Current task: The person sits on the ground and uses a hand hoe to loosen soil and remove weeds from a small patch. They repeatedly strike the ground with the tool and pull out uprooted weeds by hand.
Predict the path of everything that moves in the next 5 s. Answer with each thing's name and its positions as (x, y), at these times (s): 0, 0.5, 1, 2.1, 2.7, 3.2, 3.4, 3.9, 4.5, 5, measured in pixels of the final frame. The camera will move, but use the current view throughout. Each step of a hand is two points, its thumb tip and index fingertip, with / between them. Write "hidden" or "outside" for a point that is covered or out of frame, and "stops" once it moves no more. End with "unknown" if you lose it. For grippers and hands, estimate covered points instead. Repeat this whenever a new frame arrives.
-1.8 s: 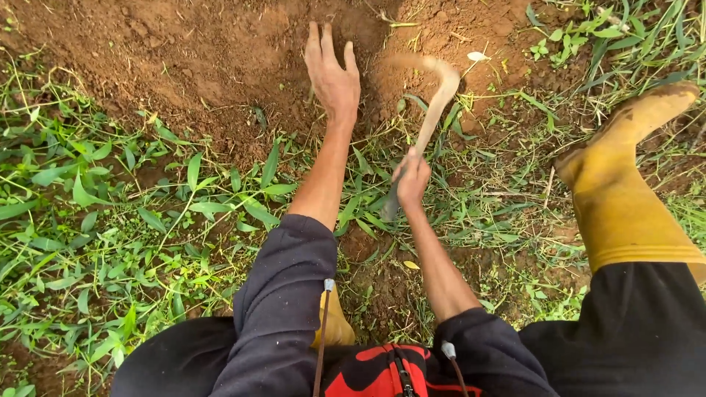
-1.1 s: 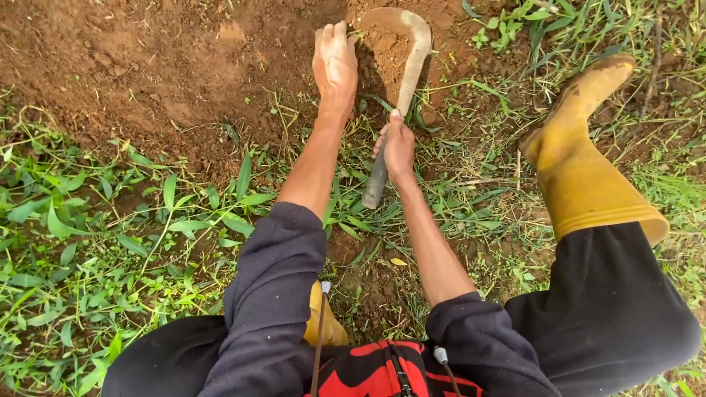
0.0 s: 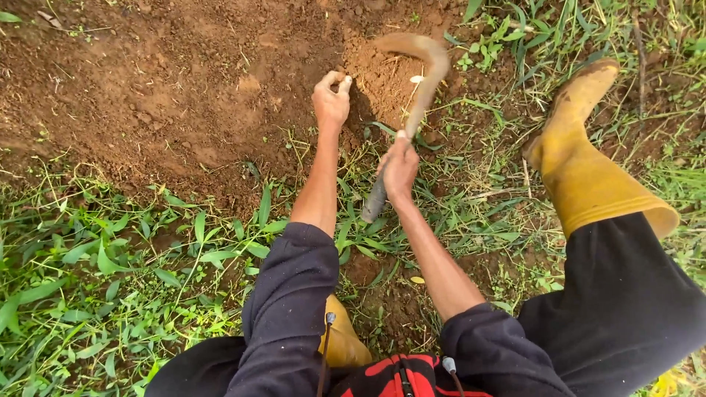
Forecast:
curved sickle-shaped hand hoe: (420, 106) (426, 118) (405, 116) (421, 114) (428, 121) (411, 134) (409, 140) (402, 146) (389, 161) (407, 152)
thin pale weed root: (345, 79) (353, 81) (353, 85) (356, 81) (361, 99) (365, 102) (369, 111) (371, 106) (353, 99) hidden
left hand: (345, 77)/(346, 78) (349, 80)/(348, 80) (346, 83)/(347, 83) (339, 86)/(341, 89) (352, 99)/(338, 88) (340, 102)/(347, 99) (340, 105)/(341, 110) (371, 109)/(344, 108) (350, 111)/(359, 121) (313, 170)/(290, 166)
right hand: (403, 138)/(386, 154) (403, 149)/(385, 162) (395, 151)/(382, 167) (405, 140)/(393, 151) (416, 148)/(406, 166) (397, 162)/(392, 173) (394, 169)/(390, 179) (391, 175)/(389, 184) (381, 189)/(376, 205) (392, 183)/(385, 194)

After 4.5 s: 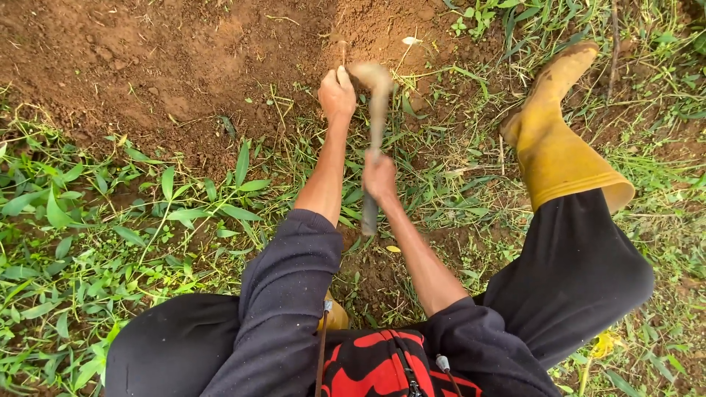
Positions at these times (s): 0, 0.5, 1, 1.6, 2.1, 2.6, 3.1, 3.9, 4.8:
curved sickle-shaped hand hoe: (377, 124) (397, 114) (401, 81) (377, 65) (369, 65) (349, 106) (399, 140) (412, 142) (411, 112)
tuft of grassy weeds: hidden hidden hidden hidden hidden hidden (334, 111) (347, 120) (333, 120)
left hand: (339, 69)/(348, 81) (297, 128)/(273, 123) (314, 25)/(324, 27) (319, 43)/(320, 39) (317, 68)/(323, 71) (268, 106)/(264, 115) (329, 116)/(311, 119) (348, 128)/(338, 130) (338, 128)/(339, 134)
right hand: (367, 152)/(362, 169) (380, 146)/(372, 157) (385, 114)/(379, 125) (366, 99)/(362, 103) (362, 95)/(358, 110) (348, 132)/(354, 152) (388, 166)/(387, 184) (400, 164)/(394, 182) (399, 136)/(401, 153)

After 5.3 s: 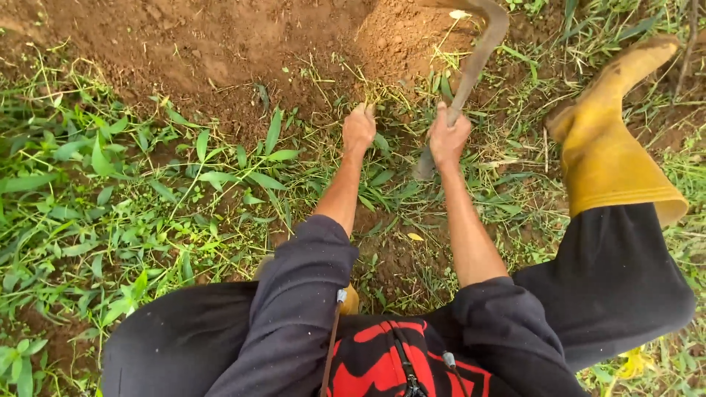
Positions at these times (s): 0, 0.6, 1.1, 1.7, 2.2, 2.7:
curved sickle-shaped hand hoe: (468, 83) (431, 106) (448, 100) (468, 110) (494, 110) (503, 96)
tuft of grassy weeds: (370, 97) (370, 145) hidden hidden hidden hidden
left hand: (373, 110)/(371, 112) (423, 96)/(386, 95) (418, 133)/(404, 137) (421, 140)/(412, 135) (439, 127)/(430, 124) (464, 163)/(455, 162)
right hand: (442, 105)/(432, 127) (422, 143)/(417, 161) (442, 128)/(454, 136) (462, 141)/(452, 157) (483, 142)/(468, 155) (491, 121)/(499, 123)

